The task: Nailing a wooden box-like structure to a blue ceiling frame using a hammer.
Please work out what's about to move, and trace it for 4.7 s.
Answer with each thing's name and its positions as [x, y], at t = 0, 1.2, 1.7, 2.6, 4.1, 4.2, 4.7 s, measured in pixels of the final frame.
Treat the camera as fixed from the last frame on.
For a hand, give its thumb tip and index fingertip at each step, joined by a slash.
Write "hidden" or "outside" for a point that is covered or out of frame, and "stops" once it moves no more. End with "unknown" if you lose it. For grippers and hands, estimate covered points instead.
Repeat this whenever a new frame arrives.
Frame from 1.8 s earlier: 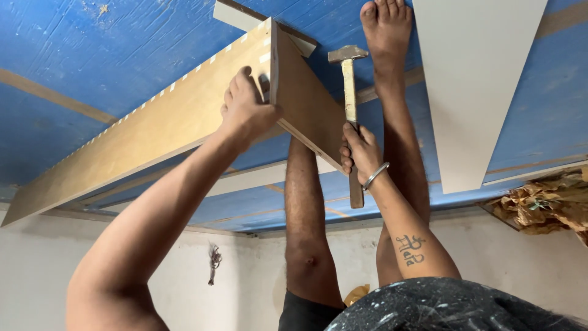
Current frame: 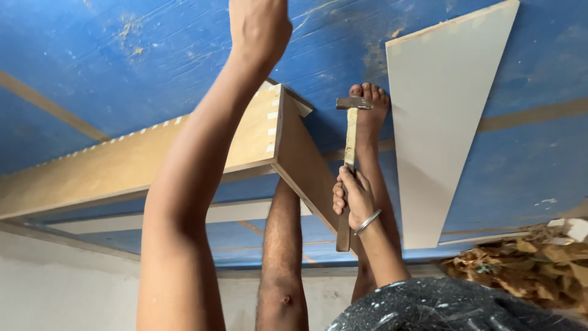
wooden-handled hammer: [350, 152] [255, 89] [263, 92] [268, 95] [266, 53] [278, 45] [265, 110]
left hand: [269, 7]/[277, 4] [262, 104]/[262, 106] [264, 106]/[263, 106] [264, 108]/[264, 107] [286, 163]/[275, 157] stops
right hand: [343, 168]/[341, 179] [280, 110]/[268, 86] [286, 114]/[274, 89] [294, 109]/[276, 88] [234, 37]/[264, 48] [273, 85]/[297, 79] [270, 104]/[294, 101]

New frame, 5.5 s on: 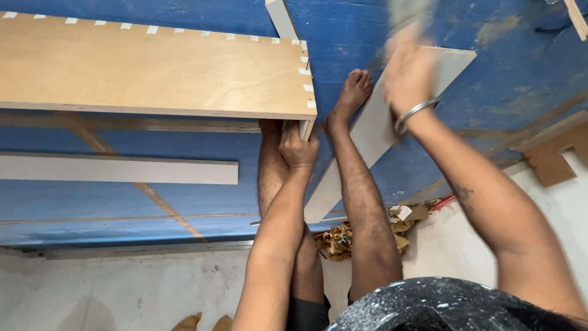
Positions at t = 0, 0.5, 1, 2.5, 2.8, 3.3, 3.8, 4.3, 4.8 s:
wooden-handled hammer: [409, 37] [355, 73] [350, 68] [498, 31] [387, 50] [461, 48] [503, 37] [419, 44] [358, 72]
right hand: [407, 48]/[411, 50] [374, 67]/[393, 66] [367, 70]/[379, 77] [382, 64]/[393, 75] [389, 61]/[399, 74] [432, 38]/[421, 58] [473, 44]/[449, 48] [417, 46]/[410, 56] [370, 69]/[383, 76]

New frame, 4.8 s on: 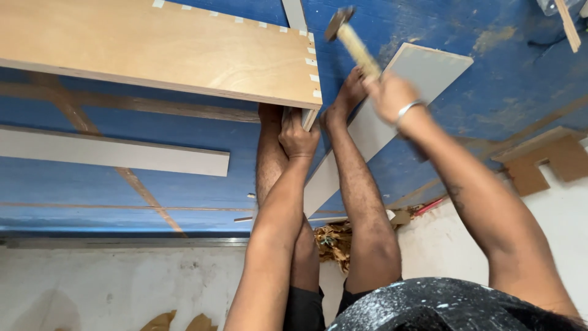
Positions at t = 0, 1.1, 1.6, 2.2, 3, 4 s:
wooden-handled hammer: [367, 63] [375, 67] [373, 59] [386, 67] [377, 52] [422, 56]
left hand: [311, 112]/[298, 103] [311, 119]/[297, 106] [316, 111]/[304, 103] [310, 115]/[302, 102] [327, 117]/[302, 91] [287, 115]/[297, 118]
right hand: [379, 60]/[390, 69] [359, 81]/[365, 87] [354, 82]/[361, 76] [384, 105]/[395, 80] [389, 99]/[393, 78] [429, 95]/[434, 86]

